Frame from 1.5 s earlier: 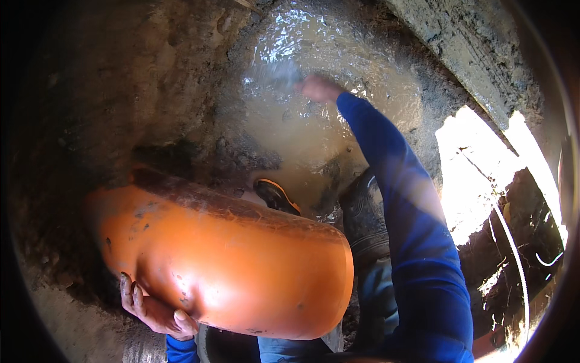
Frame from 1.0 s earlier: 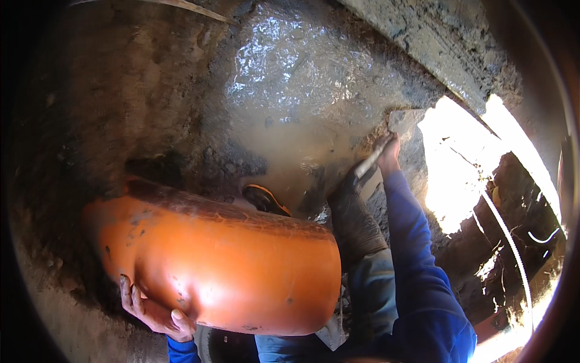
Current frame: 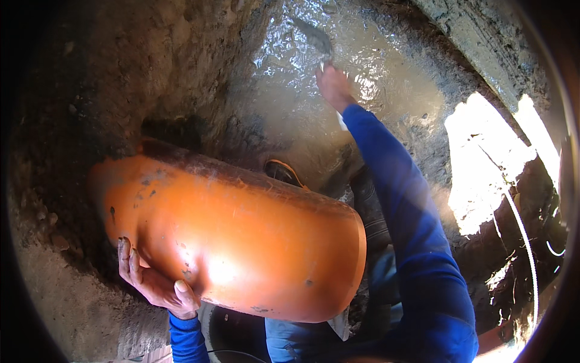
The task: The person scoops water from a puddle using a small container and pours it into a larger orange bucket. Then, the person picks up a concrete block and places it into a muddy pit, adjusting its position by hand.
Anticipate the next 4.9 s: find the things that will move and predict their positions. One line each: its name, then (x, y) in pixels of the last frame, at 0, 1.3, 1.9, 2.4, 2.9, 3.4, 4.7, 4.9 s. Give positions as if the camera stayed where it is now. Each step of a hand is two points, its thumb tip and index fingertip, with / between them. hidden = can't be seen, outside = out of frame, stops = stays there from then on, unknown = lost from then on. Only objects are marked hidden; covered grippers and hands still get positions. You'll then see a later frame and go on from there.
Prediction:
pointed metal trowel with wooden handle: (321, 47) (322, 102) (289, 141) (267, 118) (264, 122) (357, 70) (402, 121) (374, 153)
left hand: (182, 283)/(131, 248) (187, 278)/(130, 241) (188, 281)/(132, 245) (188, 287)/(127, 249) (187, 287)/(128, 249) (182, 276)/(130, 240) (177, 268)/(126, 232) (181, 262)/(133, 230)
right hand: (317, 76)/(324, 75) (328, 127)/(331, 125) (306, 149)/(304, 140) (294, 118)/(287, 114) (286, 131)/(286, 129) (369, 96)/(369, 91) (397, 145)/(400, 143) (380, 177)/(385, 176)

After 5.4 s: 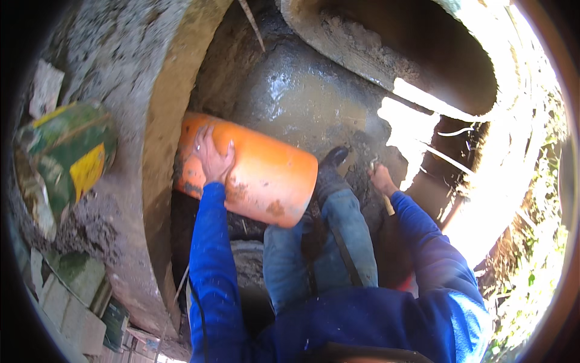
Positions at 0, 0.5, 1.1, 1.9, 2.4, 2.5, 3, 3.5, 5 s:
pointed metal trowel with wooden handle: (372, 162) (414, 180) (374, 71) (220, 133) (232, 214) (245, 233) (227, 236) (235, 195) (227, 194)
left hand: (230, 142)/(212, 126) (179, 213)/(164, 200) outside unknown
right hand: (367, 170)/(372, 170) (408, 196)/(411, 200) (380, 93)/(388, 98) (247, 114)/(240, 100) (248, 201)/(240, 185) (258, 220)/(248, 205) (228, 230)/(219, 225) (233, 190)/(225, 184) (234, 186)/(227, 181)

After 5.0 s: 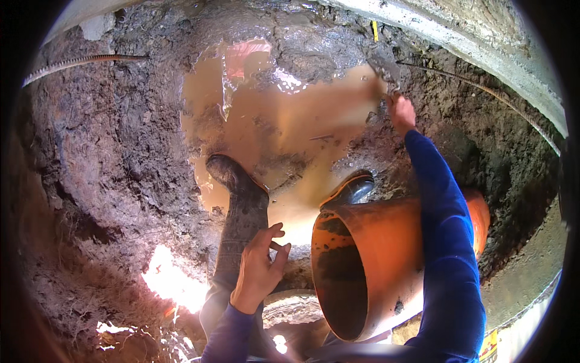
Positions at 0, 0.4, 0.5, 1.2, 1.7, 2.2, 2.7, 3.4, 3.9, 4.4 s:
pointed metal trowel with wooden handle: (388, 74) (374, 87) (362, 84) (221, 89) (283, 61) (199, 18) (201, 24) (236, 58) (203, 69) (235, 76)
left hand: (286, 246)/(280, 225) (290, 237)/(284, 217) (272, 235)/(264, 216) (225, 223)/(213, 207) (241, 223)/(229, 205) (242, 220)/(230, 202) (256, 221)/(246, 202) (257, 218)/(247, 199) (262, 220)/(252, 201) (267, 219)/(259, 199)
right hand: (379, 94)/(387, 97) (357, 104)/(366, 108) (345, 92)/(346, 103) (210, 113)/(220, 119) (285, 87)/(293, 85) (217, 36)/(223, 37) (221, 45)/(227, 43) (252, 77)/(256, 73) (229, 83)/(228, 77) (249, 89)/(251, 96)

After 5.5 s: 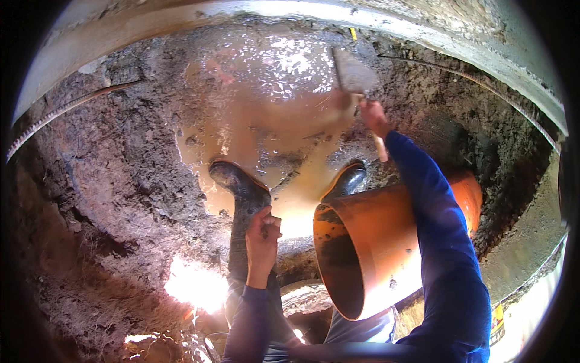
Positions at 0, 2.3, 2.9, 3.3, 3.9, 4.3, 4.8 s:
pointed metal trowel with wooden handle: (358, 83) (480, 299) (475, 324) outside (440, 347) (472, 331) (473, 325)
right hand: (356, 98)/(354, 101) (460, 324)/(455, 323) (450, 350)/(442, 349) outside (437, 351)/(434, 353) (467, 341)/(465, 339) (452, 343)/(455, 337)

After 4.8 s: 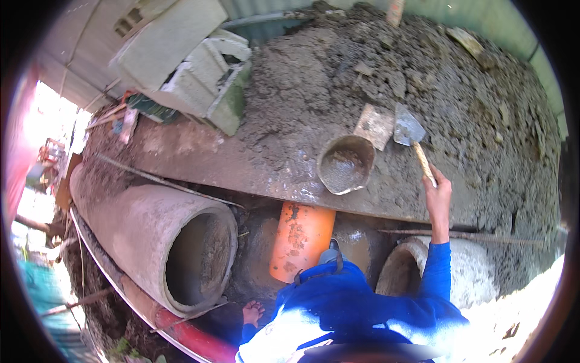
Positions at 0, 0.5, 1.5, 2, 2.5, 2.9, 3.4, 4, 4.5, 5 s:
pointed metal trowel with wooden handle: (411, 134) (412, 108) (408, 117) stops
left hand: (257, 305)/(256, 302) (251, 280)/(246, 273) (233, 315)/(227, 310) (207, 295)/(199, 287) (167, 229)/(164, 218) (159, 222)/(157, 213) (148, 265)/(142, 259) (121, 242)/(115, 232) (102, 168)/(101, 156) (90, 126)/(95, 114)
right hand: (424, 176)/(429, 163) (426, 127)/(432, 117) (337, 244)/(331, 227) (324, 244)/(320, 231) (297, 254)/(299, 239) (312, 283)/(317, 270) (303, 251)/(304, 237) (322, 250)/(324, 235) (294, 262)/(300, 247) (316, 269)/(326, 255)

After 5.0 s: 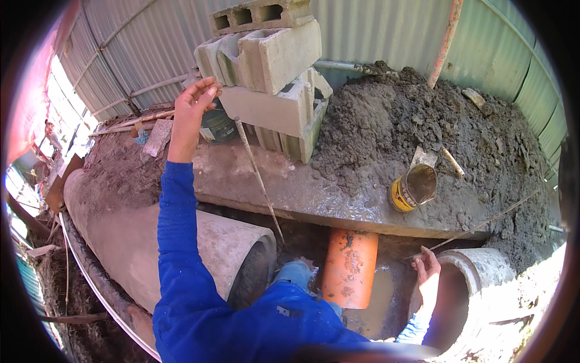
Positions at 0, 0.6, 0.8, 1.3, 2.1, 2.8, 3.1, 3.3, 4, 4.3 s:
gray hollow concrete block: (261, 14) (265, 15) (270, 15) (268, 14) (267, 9) (247, 7) (242, 12) stops
left hand: (214, 87)/(216, 79) (223, 10)/(230, 17) (223, 7)/(228, 13) (237, 3)/(238, 8) (229, 9)/(231, 11) (217, 21)/(232, 26) (218, 22)/(236, 24) (221, 24)/(235, 28) (215, 25)/(235, 27) (214, 24)/(232, 22)
right hand: (419, 259)/(423, 247) (396, 62)/(386, 64) (349, 4)/(351, 13) outside outside outside outside outside (250, 3)/outside (247, 5)/outside

